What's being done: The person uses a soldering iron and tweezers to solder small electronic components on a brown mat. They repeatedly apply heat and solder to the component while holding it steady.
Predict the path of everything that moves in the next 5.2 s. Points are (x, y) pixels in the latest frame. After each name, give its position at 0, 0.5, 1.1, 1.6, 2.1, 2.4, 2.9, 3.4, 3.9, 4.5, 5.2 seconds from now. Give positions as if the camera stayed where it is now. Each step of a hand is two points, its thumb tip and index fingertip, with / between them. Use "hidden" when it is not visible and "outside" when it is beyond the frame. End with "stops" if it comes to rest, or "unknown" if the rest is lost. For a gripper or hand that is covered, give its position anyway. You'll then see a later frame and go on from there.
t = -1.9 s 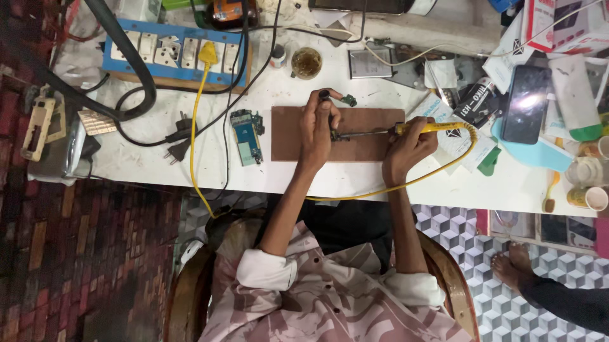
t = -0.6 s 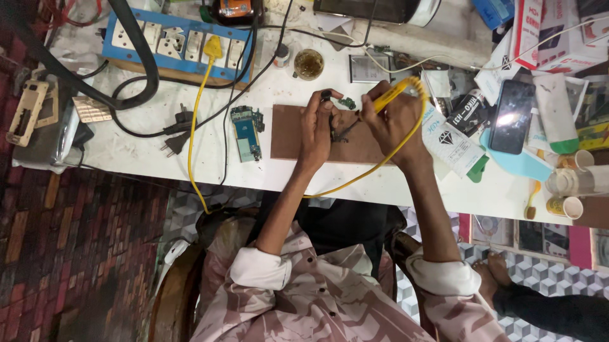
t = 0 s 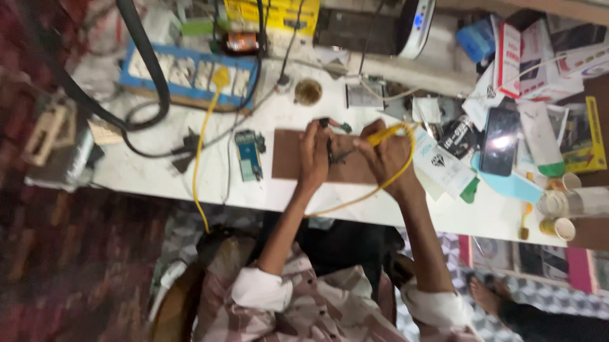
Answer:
yellow soldering iron: (369, 142) (363, 142) (367, 149) (374, 153) (372, 150) (367, 157) (364, 155) (377, 158) (367, 156) (366, 159) (375, 142)
right hand: (353, 142)/(367, 137) (349, 140)/(358, 140) (353, 147)/(363, 145) (361, 158)/(369, 144) (361, 152)/(369, 146) (352, 164)/(364, 156) (352, 164)/(361, 152) (365, 169)/(366, 161) (355, 168)/(361, 155) (355, 168)/(359, 162) (365, 151)/(373, 143)

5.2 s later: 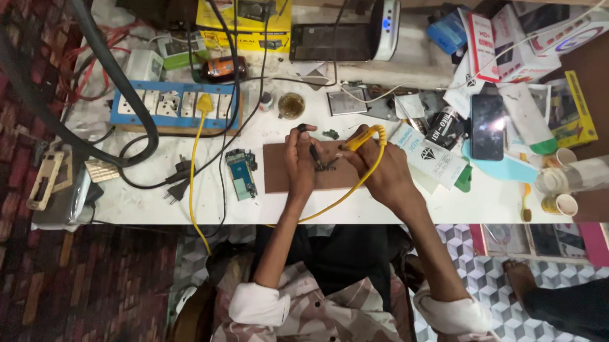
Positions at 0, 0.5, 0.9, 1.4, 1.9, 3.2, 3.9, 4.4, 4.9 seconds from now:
yellow soldering iron: (353, 145) (381, 126) (345, 109) (340, 112) (336, 116) (340, 117) (357, 122) (384, 131) (404, 166)
left hand: (304, 132)/(316, 130) (304, 129)/(317, 128) (301, 132)/(317, 131) (301, 131)/(314, 131) (305, 131)/(317, 131) (298, 137)/(310, 134) (292, 135)/(305, 133) stops
right hand: (345, 155)/(352, 146) (381, 129)/(387, 122) (344, 113)/(346, 106) (338, 117)/(340, 108) (334, 121)/(338, 113) (341, 126)/(340, 115) (355, 130)/(356, 116) (384, 141)/(388, 129) (422, 176)/(410, 164)

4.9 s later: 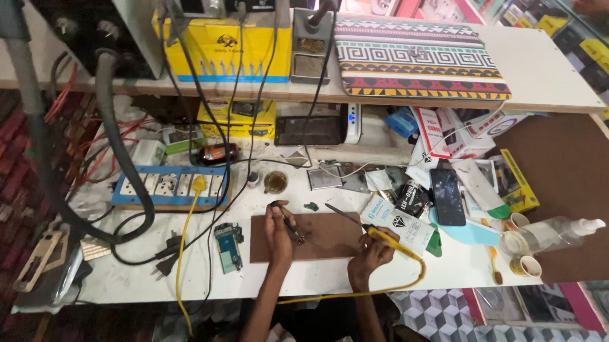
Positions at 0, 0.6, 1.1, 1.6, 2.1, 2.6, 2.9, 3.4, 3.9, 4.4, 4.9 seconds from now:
yellow soldering iron: (374, 232) (368, 224) (366, 221) (366, 227) (365, 226) (360, 222) (360, 222) (357, 221) (358, 222) stops
black and green precision hand tool: (286, 221) (287, 223) (287, 218) (286, 220) (285, 218) (277, 220) (276, 221) (272, 221) (273, 224) stops
left hand: (275, 207)/(287, 205) (277, 208)/(288, 206) (276, 204)/(288, 203) (275, 204)/(288, 204) (275, 205)/(287, 206) (265, 207)/(276, 205) (266, 207)/(277, 205) (263, 212)/(268, 212) (265, 213)/(267, 216) (262, 212)/(273, 210) (262, 212)/(274, 210)
right hand: (389, 240)/(380, 230) (386, 227)/(372, 222) (385, 220)/(371, 220) (384, 225)/(369, 225) (381, 224)/(368, 225) (375, 222)/(362, 219) stops

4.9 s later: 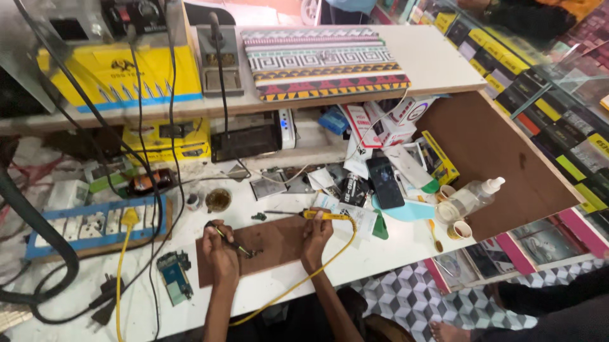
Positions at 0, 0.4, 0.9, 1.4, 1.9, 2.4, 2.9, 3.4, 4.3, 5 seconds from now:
yellow soldering iron: (310, 215) (313, 215) (311, 219) (308, 220) (307, 218) (305, 215) (308, 219) (306, 223) (347, 221) (343, 230)
black and green precision hand tool: (226, 238) (224, 238) (221, 234) (226, 229) (224, 231) (220, 228) (222, 236) (222, 232) (222, 231) (212, 231)
right hand: (321, 213)/(310, 212) (324, 214)/(314, 211) (321, 218)/(310, 220) (323, 211)/(311, 219) (320, 203)/(309, 212) (318, 205)/(307, 213) (322, 210)/(309, 218) (320, 211)/(308, 218) (365, 225)/(348, 217) (356, 237)/(347, 226)

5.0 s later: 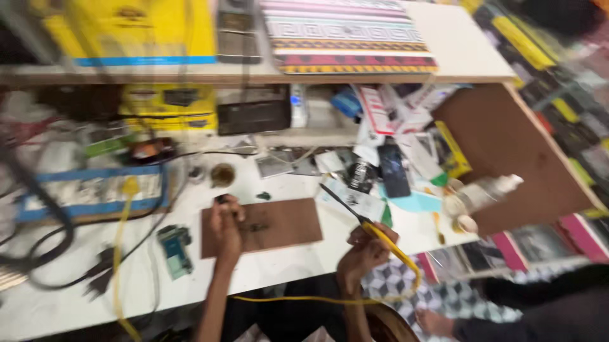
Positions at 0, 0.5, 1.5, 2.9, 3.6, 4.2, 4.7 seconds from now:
yellow soldering iron: (371, 228) (353, 234) (323, 208) (292, 213) (292, 214) (291, 207) (288, 209)
black and green precision hand tool: (232, 210) (239, 214) (246, 219) (252, 227) (250, 221) stops
left hand: (223, 201)/(235, 195) (231, 208)/(243, 208) (237, 210)/(250, 209) (246, 216)/(257, 214) (243, 215)/(256, 212) stops
right hand: (385, 237)/(375, 224) (359, 245)/(356, 233) (340, 197)/(328, 207) (282, 206)/(287, 210) (282, 220)/(289, 214) (282, 213)/(293, 210) (280, 214)/(293, 212)

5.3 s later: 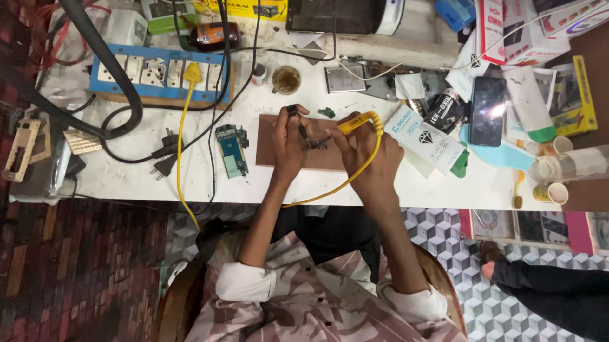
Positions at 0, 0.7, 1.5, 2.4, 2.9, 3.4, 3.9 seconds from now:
yellow soldering iron: (345, 128) (359, 161) (439, 231) (327, 122) (332, 123) (337, 110) (346, 107)
black and green precision hand tool: (301, 127) (289, 127) (286, 124) (284, 117) (284, 125) (280, 123) (286, 125)
left hand: (294, 115)/(307, 116) (284, 115)/(293, 112) (279, 115)/(287, 115) (276, 107)/(287, 110) (276, 115)/(287, 117) (269, 111)/(283, 112) (272, 114)/(282, 112)
right hand: (333, 130)/(348, 125) (356, 162)/(357, 155) (422, 243)/(447, 251) (335, 134)/(334, 123) (325, 143)/(333, 124) (335, 123)/(337, 109) (344, 121)/(340, 105)

